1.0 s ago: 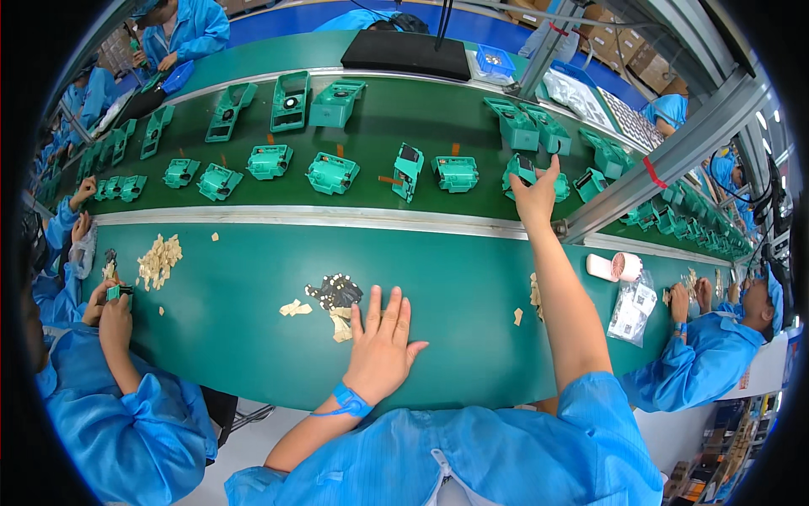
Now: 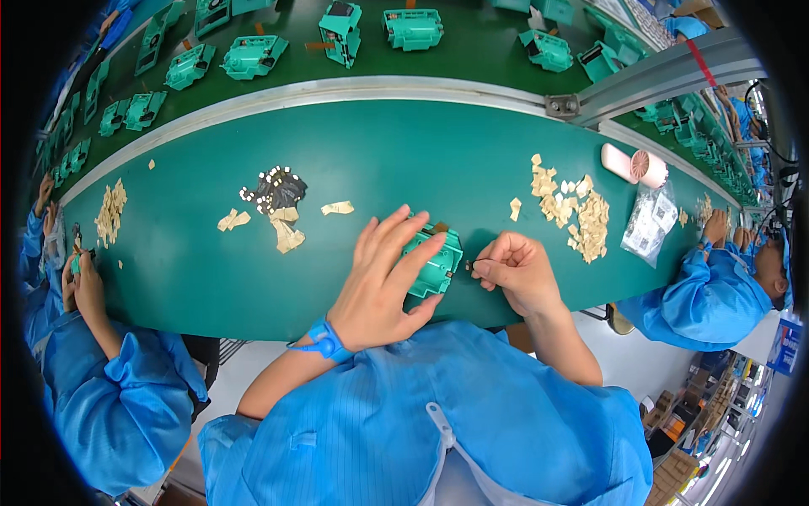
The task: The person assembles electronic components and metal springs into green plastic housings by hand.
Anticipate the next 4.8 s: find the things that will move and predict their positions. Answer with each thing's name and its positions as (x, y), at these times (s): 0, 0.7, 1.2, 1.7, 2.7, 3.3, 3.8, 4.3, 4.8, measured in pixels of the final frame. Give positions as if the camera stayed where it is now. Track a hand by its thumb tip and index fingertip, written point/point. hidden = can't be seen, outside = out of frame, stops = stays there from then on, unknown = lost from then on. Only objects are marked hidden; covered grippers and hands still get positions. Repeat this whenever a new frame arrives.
green plastic housing: (432, 262) (430, 254) (428, 254) (427, 254) (426, 249) (430, 247) (438, 246) (440, 245) (441, 237)
small black electronic component: (471, 266) (463, 278) (463, 278) (463, 279) (449, 275) (436, 276) (436, 279) (430, 281) (430, 275)
right hand: (478, 264)/(490, 263) (457, 284)/(477, 281) (453, 283)/(474, 279) (449, 283)/(471, 281) (457, 276)/(466, 278) (449, 277)/(456, 278) (451, 282)/(455, 281) (440, 284)/(454, 278) (444, 272)/(466, 266)

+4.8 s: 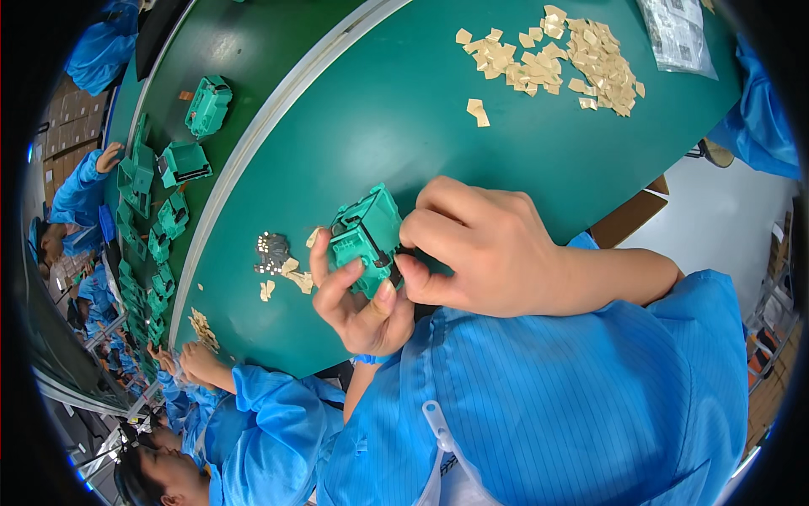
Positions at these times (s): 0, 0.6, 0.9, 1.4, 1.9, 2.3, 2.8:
green plastic housing: (367, 239) (353, 236) (326, 235) (310, 136) (222, 60) stops
small black electronic component: (394, 272) (368, 256) (355, 247) hidden hidden hidden hidden
beige adhesive paper strip: (312, 237) (318, 233) (320, 231) (325, 228) (343, 223) (401, 206) (425, 208)
left hand: (409, 272)/(396, 288) (393, 269)/(378, 276) (373, 267)/(355, 277) (350, 246)/(323, 240) (341, 230)/(330, 233) (403, 222)/(403, 212) (426, 217)/(426, 211)
right hand: (418, 253)/(431, 238) (416, 267)/(376, 249) (424, 249)/(408, 211) (352, 117)/(360, 79) (327, 164)/(318, 134) (413, 204)/(407, 191) (448, 216)/(434, 198)

